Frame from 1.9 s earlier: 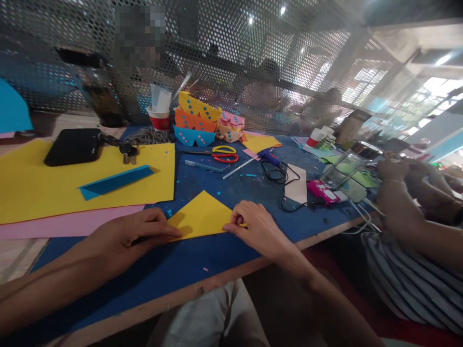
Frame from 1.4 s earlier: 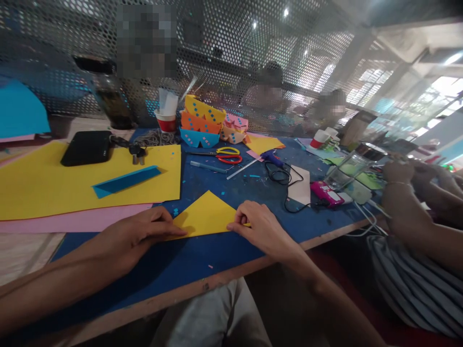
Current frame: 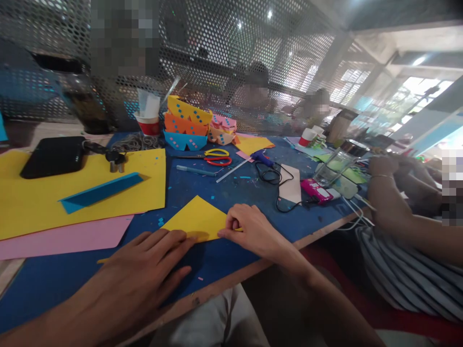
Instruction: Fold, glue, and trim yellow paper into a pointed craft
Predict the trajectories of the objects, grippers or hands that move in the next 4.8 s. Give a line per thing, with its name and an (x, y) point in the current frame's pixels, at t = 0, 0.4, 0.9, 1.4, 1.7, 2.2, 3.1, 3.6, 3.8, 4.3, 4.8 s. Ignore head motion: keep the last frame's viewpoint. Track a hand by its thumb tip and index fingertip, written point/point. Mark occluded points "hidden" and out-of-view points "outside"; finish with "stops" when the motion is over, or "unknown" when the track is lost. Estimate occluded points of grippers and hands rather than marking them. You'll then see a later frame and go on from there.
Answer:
yellow folded paper triangle: (198, 222) (197, 221) (198, 221) (198, 220) (198, 219) (198, 220) (198, 219) (197, 219) (197, 218) (198, 212) (198, 211)
left hand: (183, 265)/(198, 242) (184, 266)/(201, 242) (185, 270)/(201, 242) (188, 269)/(202, 241) (188, 269)/(203, 242) (185, 270)/(204, 242) (187, 268)/(206, 243) (186, 265)/(202, 246) (186, 265)/(202, 246) (198, 233)/(197, 239) (198, 231)/(198, 234)
right hand: (217, 232)/(229, 232) (222, 231)/(232, 232) (229, 228)/(240, 229) (232, 228)/(240, 227) (235, 227)/(240, 227) (244, 226)/(243, 225) (225, 226)/(215, 229) (211, 236)/(205, 232) stops

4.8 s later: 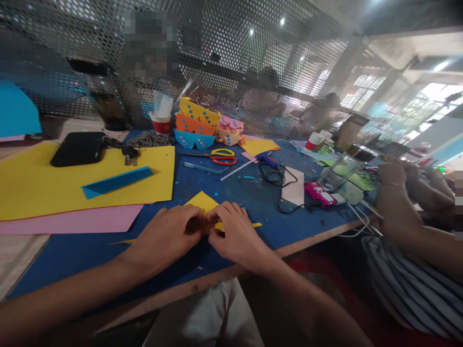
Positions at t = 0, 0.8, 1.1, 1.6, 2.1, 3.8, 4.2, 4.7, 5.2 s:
yellow folded paper triangle: (202, 206) (203, 216) stops
left hand: (201, 225)/(201, 228) (194, 231)/(192, 228) (178, 233)/(185, 227) (174, 235)/(177, 228) (159, 234)/(161, 228) (147, 242)/(158, 240) (164, 231)/(166, 232) (171, 231)/(172, 242) (171, 230)/(170, 237)
right hand: (215, 230)/(208, 224) (217, 231)/(209, 225) (218, 231)/(210, 225) (222, 232)/(210, 226) (227, 232)/(212, 227) (214, 233)/(215, 236) (214, 233)/(215, 236) (215, 231)/(217, 234) (214, 229)/(217, 233)

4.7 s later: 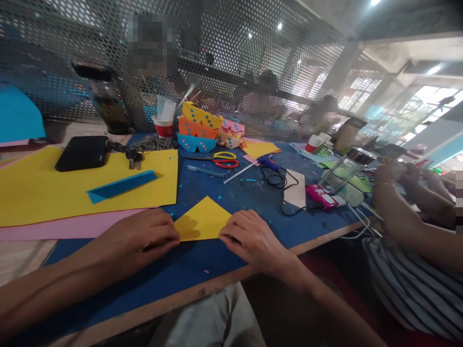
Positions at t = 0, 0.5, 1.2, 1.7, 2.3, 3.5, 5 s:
left hand: (176, 235)/(177, 245) (176, 233)/(174, 240) (178, 233)/(175, 240) (177, 232)/(182, 240) (165, 238)/(183, 243) (186, 249)/(198, 240) (182, 251)/(199, 236)
right hand: (219, 234)/(221, 237) (218, 232)/(221, 236) (221, 230)/(224, 232) (229, 227)/(225, 230) (237, 225)/(230, 225) (225, 223)/(220, 223) (256, 222)/(243, 214)

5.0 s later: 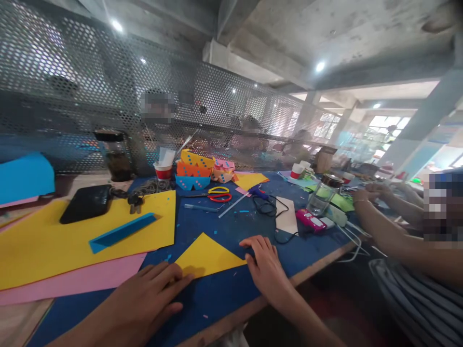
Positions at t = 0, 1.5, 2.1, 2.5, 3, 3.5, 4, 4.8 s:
left hand: (180, 299)/(197, 278) (171, 277)/(172, 283) (173, 270)/(176, 278) (168, 288)/(197, 277) (171, 287)/(200, 276) (169, 291)/(201, 274) (169, 287)/(204, 270) (150, 312)/(172, 289)
right hand: (254, 255)/(240, 247) (218, 268)/(216, 272) (220, 260)/(223, 263) (221, 260)/(222, 261) (214, 261)/(215, 258) (238, 256)/(232, 252) (245, 255)/(231, 251) (239, 273)/(214, 269)

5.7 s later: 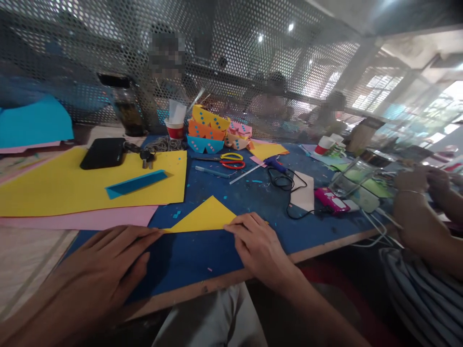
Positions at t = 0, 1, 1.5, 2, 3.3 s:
yellow folded paper triangle: (210, 217) (211, 214) (208, 212) (193, 225) (195, 217)
left hand: (144, 252)/(160, 235) (191, 222)/(192, 229) (174, 207)/(185, 208) (182, 199)/(188, 196) (191, 208)/(186, 205)
right hand: (240, 233)/(222, 231) (225, 220)/(226, 226) (235, 207)/(230, 202) (181, 172)/(191, 180) (192, 178)/(210, 190)

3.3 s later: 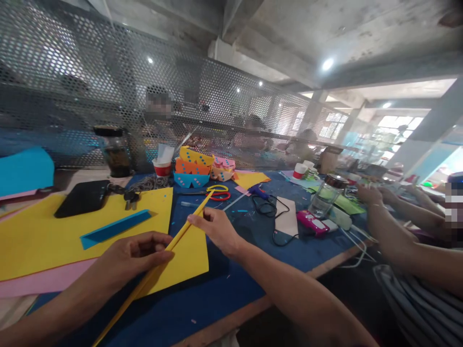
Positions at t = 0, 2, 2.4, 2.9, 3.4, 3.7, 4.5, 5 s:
yellow folded paper triangle: (179, 258) (183, 260) (183, 262) (184, 265) (184, 274) (186, 276) (184, 275) (183, 267)
blue hot glue gun: (259, 193) hidden (263, 177) (236, 170) (194, 229) (195, 231) (196, 230) (204, 213)
left hand: (176, 248)/(171, 245) (172, 253)/(173, 253) (172, 251)/(171, 253) (170, 252)/(175, 252) (169, 256)/(171, 259) (167, 258)/(173, 259) (161, 258)/(168, 255) (163, 254)/(161, 253)

